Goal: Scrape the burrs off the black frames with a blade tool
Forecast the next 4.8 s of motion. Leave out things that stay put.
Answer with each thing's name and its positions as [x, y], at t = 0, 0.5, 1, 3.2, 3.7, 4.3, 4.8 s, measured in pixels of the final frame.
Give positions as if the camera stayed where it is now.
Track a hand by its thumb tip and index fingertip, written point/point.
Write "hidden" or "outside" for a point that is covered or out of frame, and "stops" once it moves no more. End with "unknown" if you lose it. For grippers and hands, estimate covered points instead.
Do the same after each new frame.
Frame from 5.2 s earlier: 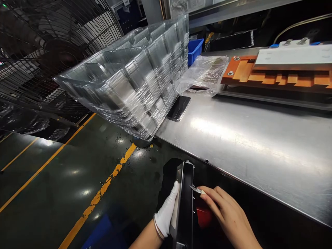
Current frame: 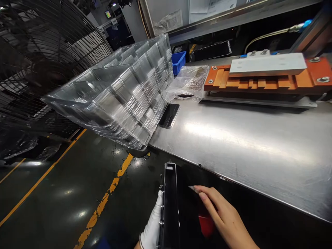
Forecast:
black frame with silver panel: [170, 207] [175, 212] [172, 210] hidden [189, 218] [188, 219] [188, 223]
metal blade tool: [199, 192] [195, 180] [189, 200] hidden [222, 214] [217, 210] [220, 207]
left hand: [161, 191]/[170, 201] [164, 206]/[169, 208] [165, 192]/[174, 197] [177, 202]/[174, 186] [181, 235]/[185, 197] [184, 229]/[182, 196] [186, 239]/[183, 198]
right hand: [202, 197]/[195, 189] [197, 184]/[191, 173] [192, 206]/[185, 194] unknown

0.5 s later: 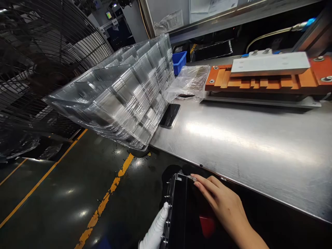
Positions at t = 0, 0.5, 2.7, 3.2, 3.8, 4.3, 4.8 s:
black frame with silver panel: [176, 213] [173, 211] hidden [190, 219] [189, 220] [189, 224] [184, 212]
metal blade tool: [196, 181] [190, 201] hidden [223, 215] [219, 212] [221, 208] [219, 216]
left hand: [165, 207]/[170, 209] [165, 192]/[175, 198] [177, 202]/[175, 186] [182, 236]/[186, 198] [185, 230]/[183, 197] [187, 241]/[184, 199] [177, 216]/[178, 192]
right hand: [198, 185]/[192, 174] [193, 208]/[186, 195] unknown

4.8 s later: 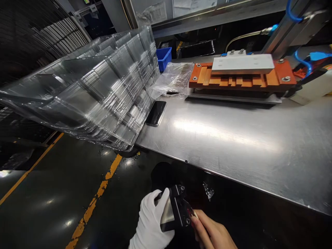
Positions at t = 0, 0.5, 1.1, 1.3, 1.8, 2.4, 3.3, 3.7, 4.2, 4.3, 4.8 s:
black frame with silver panel: [170, 210] [170, 209] [155, 199] [154, 198] [155, 198] [157, 199] [156, 203] [158, 201] stops
metal blade tool: [202, 209] [200, 218] [196, 212] [194, 224] [189, 224] [208, 204] [201, 201] [200, 224] [198, 224] [195, 228] [195, 224]
left hand: [164, 213]/[164, 190] [166, 216]/[164, 189] [153, 204]/[165, 180] [153, 199]/[168, 180] [152, 197]/[172, 181] [155, 206]/[174, 183] [155, 214]/[177, 198] [158, 210]/[175, 188] [157, 206]/[174, 185] [157, 205]/[173, 184] [157, 201]/[172, 183]

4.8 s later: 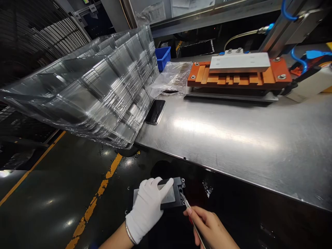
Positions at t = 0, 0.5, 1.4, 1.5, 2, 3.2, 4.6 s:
black frame with silver panel: [156, 196] [156, 195] [161, 202] [161, 203] [162, 203] [160, 203] [157, 193]
metal blade tool: [192, 219] [204, 209] [188, 207] [188, 209] [189, 216] [190, 198] [186, 205]
left hand: [156, 197]/[171, 179] [156, 201]/[168, 178] [155, 208]/[158, 216] [157, 208]/[163, 206] [157, 212]/[164, 216] [159, 204]/[163, 207] [159, 194]/[166, 190]
right hand: [187, 207]/[183, 217] [200, 199]/[191, 200] [179, 219]/[181, 215] [174, 231]/[185, 220] [173, 238]/[192, 228] [177, 209]/[188, 206] [173, 217]/[182, 212]

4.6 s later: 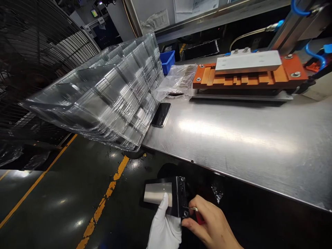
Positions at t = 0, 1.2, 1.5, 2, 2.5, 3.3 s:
black frame with silver panel: [165, 196] [143, 205] [145, 203] [148, 198] [154, 195] [164, 189]
metal blade tool: [196, 210] [193, 217] [195, 211] [221, 203] [218, 199] [219, 203]
left hand: [167, 197]/[174, 193] [176, 209]/[168, 192] [178, 207]/[172, 193] [171, 197]/[168, 186] unknown
right hand: [183, 221]/[191, 217] [188, 204]/[182, 210] [192, 204]/[185, 209] [189, 201]/[196, 198] [189, 201]/[199, 203] [189, 219]/[205, 215]

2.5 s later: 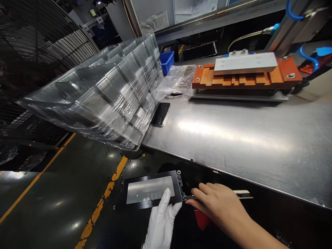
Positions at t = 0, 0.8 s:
black frame with silver panel: [155, 193] [165, 187]
right hand: [190, 199]/[199, 200] [190, 216]/[205, 212]

